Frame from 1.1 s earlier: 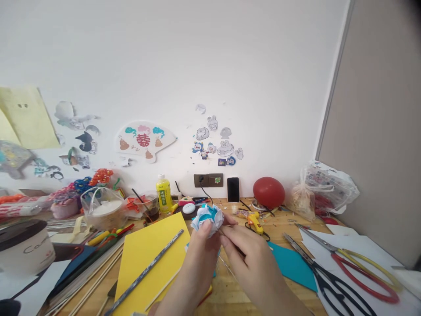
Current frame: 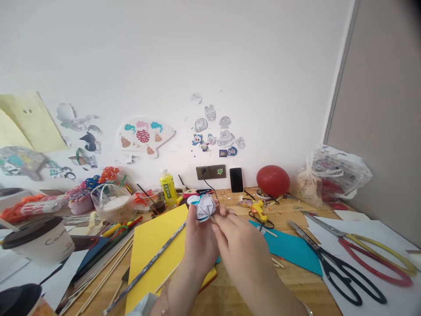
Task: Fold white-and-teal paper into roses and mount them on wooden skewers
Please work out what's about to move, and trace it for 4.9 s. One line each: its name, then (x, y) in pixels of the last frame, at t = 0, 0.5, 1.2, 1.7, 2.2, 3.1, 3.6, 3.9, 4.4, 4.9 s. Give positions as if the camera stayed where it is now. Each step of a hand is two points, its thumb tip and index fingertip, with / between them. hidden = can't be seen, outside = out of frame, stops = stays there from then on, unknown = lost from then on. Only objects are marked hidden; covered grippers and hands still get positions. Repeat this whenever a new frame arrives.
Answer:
white-and-teal paper rose: (203, 207) (200, 209) (197, 210) (193, 207) (197, 207) (213, 207) stops
wooden skewer: hidden hidden hidden hidden hidden (243, 277) (244, 271) stops
left hand: (195, 204)/(215, 207) (199, 210)/(217, 206) (210, 219)/(218, 211) (196, 213)/(214, 210) (206, 216)/(220, 210) (209, 199)/(222, 218) (210, 202)/(222, 220) (210, 201)/(224, 220) (209, 201)/(224, 215) (210, 199)/(222, 215)
right hand: (219, 224)/(210, 216) (220, 225)/(209, 213) (215, 223)/(205, 214) (216, 226)/(203, 216) (218, 222)/(204, 216) (213, 218)/(214, 230) (215, 217)/(213, 223) stops

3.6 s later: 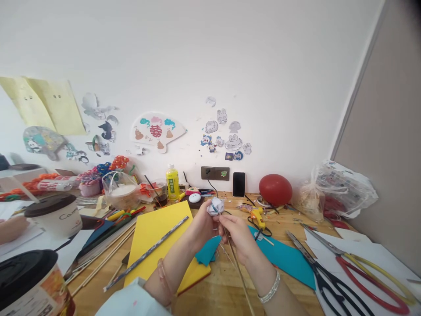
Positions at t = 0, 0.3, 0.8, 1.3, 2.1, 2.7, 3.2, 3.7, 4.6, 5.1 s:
white-and-teal paper rose: (216, 207) (217, 207) (216, 206) (217, 206) (218, 203) (214, 200) (213, 200) (207, 203) stops
wooden skewer: (239, 270) (238, 268) (240, 267) (241, 267) (269, 240) (268, 240) (268, 240) (267, 240) (280, 272) (278, 263)
right hand: (217, 215)/(213, 221) (218, 214)/(214, 221) (217, 215)/(214, 222) (217, 215)/(212, 222) (217, 214)/(221, 224) (217, 214)/(219, 214) (220, 213)/(215, 206) (215, 216)/(210, 214) (223, 216)/(218, 214) (224, 217)/(216, 216)

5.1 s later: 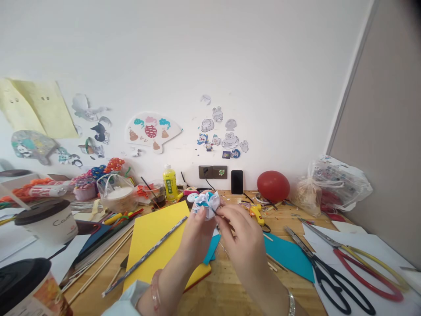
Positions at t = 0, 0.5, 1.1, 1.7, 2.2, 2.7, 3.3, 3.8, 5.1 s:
white-and-teal paper rose: (206, 205) (207, 205) (211, 212) (215, 205) (231, 190) (258, 182) (264, 177) (259, 178) (215, 199)
wooden skewer: (276, 260) (275, 250) hidden hidden (237, 249) (248, 220) (250, 223) (250, 223) hidden
left hand: (205, 205)/(217, 202) (208, 207)/(218, 201) (219, 237)/(213, 188) (221, 221)/(216, 195) (208, 192)/(213, 188) (247, 232)/(247, 236) (252, 235)/(251, 247) (251, 237)/(252, 247) (222, 203)/(215, 194)
right hand: (221, 216)/(213, 215) (224, 216)/(215, 216) (229, 216)/(223, 221) (227, 209)/(226, 213) (236, 198)/(234, 198) (258, 191)/(257, 190) (267, 186)/(265, 186) (266, 186)/(263, 187) (227, 210)/(223, 210)

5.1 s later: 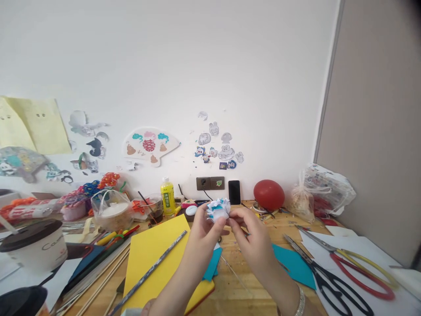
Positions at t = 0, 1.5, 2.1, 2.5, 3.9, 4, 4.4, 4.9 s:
white-and-teal paper rose: (218, 210) (210, 213) (215, 219) (219, 225) (232, 254) stops
left hand: (226, 213)/(217, 205) (217, 213)/(213, 204) (222, 226)/(208, 205) (223, 234)/(224, 230) (221, 277)/(212, 234) (221, 278)/(213, 231) (222, 276)/(216, 234) (220, 277)/(205, 253)
right hand: (230, 220)/(226, 220) (233, 223)/(227, 224) (233, 223)/(223, 221) (236, 225)/(226, 225) (241, 251)/(229, 247) (242, 252)/(228, 247) (244, 253)/(227, 254) (245, 249)/(237, 254)

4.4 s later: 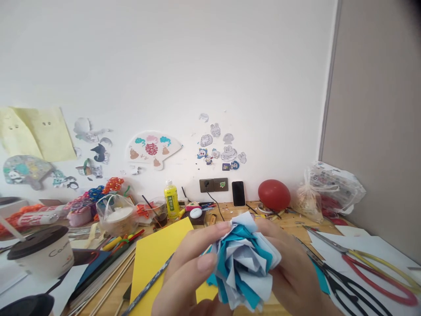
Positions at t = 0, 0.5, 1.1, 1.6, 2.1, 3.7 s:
white-and-teal paper rose: (243, 262) (242, 259) (213, 237) (217, 238) (221, 235) (237, 214)
left hand: (232, 282)/(224, 238) (230, 283)/(214, 258) (227, 255)/(213, 203) (234, 254)/(217, 209) (237, 254)/(217, 202) (221, 218)/(225, 221)
right hand: (254, 256)/(236, 259) (254, 253)/(247, 258) (233, 244)/(227, 245) (233, 241)/(225, 239) (240, 238)/(233, 242) (247, 215)/(240, 215)

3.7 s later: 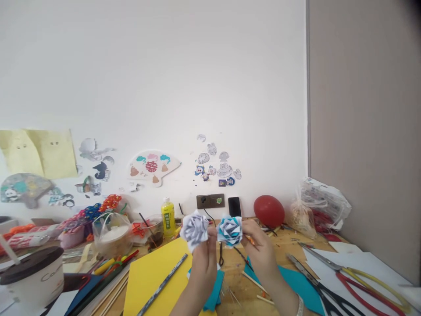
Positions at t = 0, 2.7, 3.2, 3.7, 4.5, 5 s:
white-and-teal paper rose: (230, 231) (240, 232) (232, 238) (231, 238) (232, 234) (235, 230)
white paper rose on a skewer: (195, 229) hidden hidden (187, 246) (183, 256) (172, 235)
right hand: (239, 232)/(233, 232) (244, 235)/(239, 235) (246, 235)/(238, 240) (244, 237)/(236, 238) (246, 236)/(237, 236) (243, 234)/(236, 231)

